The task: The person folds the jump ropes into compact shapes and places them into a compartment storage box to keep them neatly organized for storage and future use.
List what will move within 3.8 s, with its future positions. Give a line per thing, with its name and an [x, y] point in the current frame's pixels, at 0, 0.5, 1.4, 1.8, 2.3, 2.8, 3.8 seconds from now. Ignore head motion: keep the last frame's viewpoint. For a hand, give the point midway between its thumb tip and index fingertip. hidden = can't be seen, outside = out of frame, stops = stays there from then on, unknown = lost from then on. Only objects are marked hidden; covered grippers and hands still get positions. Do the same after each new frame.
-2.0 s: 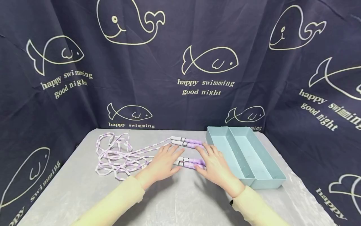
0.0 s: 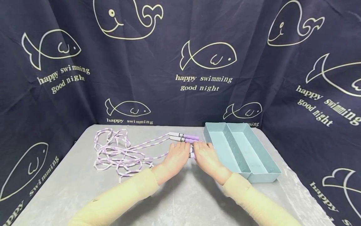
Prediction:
purple and white beaded jump rope: [191, 151] [187, 150] [187, 148] [189, 141] [198, 124] [211, 107] [209, 106]
left hand: [189, 150] [186, 149] [185, 147] [181, 142] [172, 160] [172, 172] [176, 178]
right hand: [199, 150] [199, 145] [200, 143] [210, 135] [220, 120] [235, 106] [232, 103]

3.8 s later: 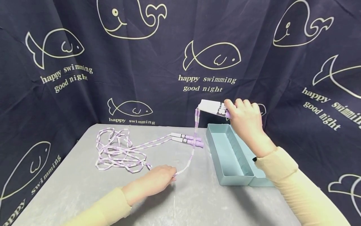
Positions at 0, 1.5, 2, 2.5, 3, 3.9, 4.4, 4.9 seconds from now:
purple and white beaded jump rope: [212, 107] [183, 141] [185, 145] [188, 145] [194, 134] [198, 128] [196, 131] [192, 140]
left hand: [177, 180] [185, 122] [181, 117] [175, 124] [170, 139] [174, 163] [185, 178] [185, 162]
right hand: [236, 105] [199, 131] [203, 133] [206, 133] [217, 125] [221, 125] [219, 127] [214, 133]

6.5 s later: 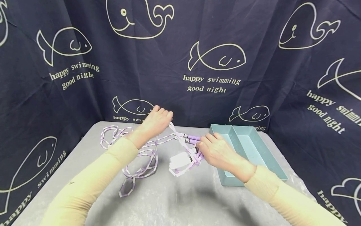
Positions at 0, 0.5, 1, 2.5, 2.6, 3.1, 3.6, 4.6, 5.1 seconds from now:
purple and white beaded jump rope: [184, 161] [191, 147] [199, 123] [200, 124] [199, 126] [194, 146] [187, 170] [184, 167] [191, 151]
left hand: [171, 118] [172, 126] [174, 136] [192, 161] [193, 158] [189, 135] [180, 124] [178, 134] [175, 145]
right hand: [205, 145] [212, 136] [221, 123] [221, 123] [220, 125] [209, 139] [201, 156] [199, 155] [210, 145]

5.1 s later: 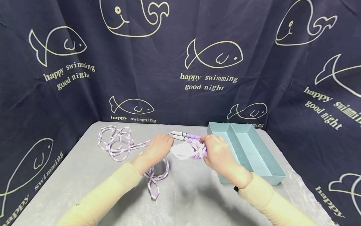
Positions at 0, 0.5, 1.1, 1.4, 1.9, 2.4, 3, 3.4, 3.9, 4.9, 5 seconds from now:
purple and white beaded jump rope: [189, 150] [194, 135] [196, 136] [195, 137] [190, 150] [184, 169] [182, 187] [181, 183] [189, 157] [207, 117] [207, 117]
left hand: [173, 144] [177, 157] [179, 165] [180, 161] [183, 153] [181, 139] [178, 132] [167, 130] [163, 140] [170, 160] [171, 161]
right hand: [208, 144] [213, 137] [213, 138] [213, 139] [206, 146] [199, 158] [195, 171] [194, 164] [206, 143] [225, 116] [226, 116]

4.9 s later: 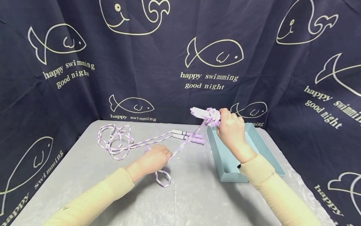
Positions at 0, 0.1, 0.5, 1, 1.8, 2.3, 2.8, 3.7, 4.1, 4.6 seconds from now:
purple and white beaded jump rope: [207, 116] [207, 116] [210, 116] [207, 123] [195, 149] [194, 158] [192, 166] [199, 133] [202, 123] [207, 117]
left hand: [170, 159] [172, 160] [180, 168] [183, 163] [180, 130] [174, 122] [166, 126] [174, 141] [178, 150] [181, 163]
right hand: [225, 115] [226, 115] [230, 118] [227, 124] [214, 139] [207, 145] [204, 147] [212, 128] [216, 124] [223, 119]

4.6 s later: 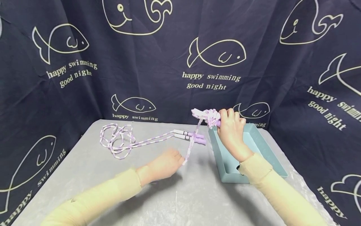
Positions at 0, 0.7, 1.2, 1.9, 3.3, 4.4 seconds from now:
purple and white beaded jump rope: [208, 117] [207, 128] [202, 142] [192, 171] [197, 162] [207, 119]
left hand: [182, 163] [196, 171] [198, 154] [184, 127] [173, 133] [185, 153]
right hand: [225, 119] [226, 122] [217, 133] [202, 155] [200, 148] [216, 122]

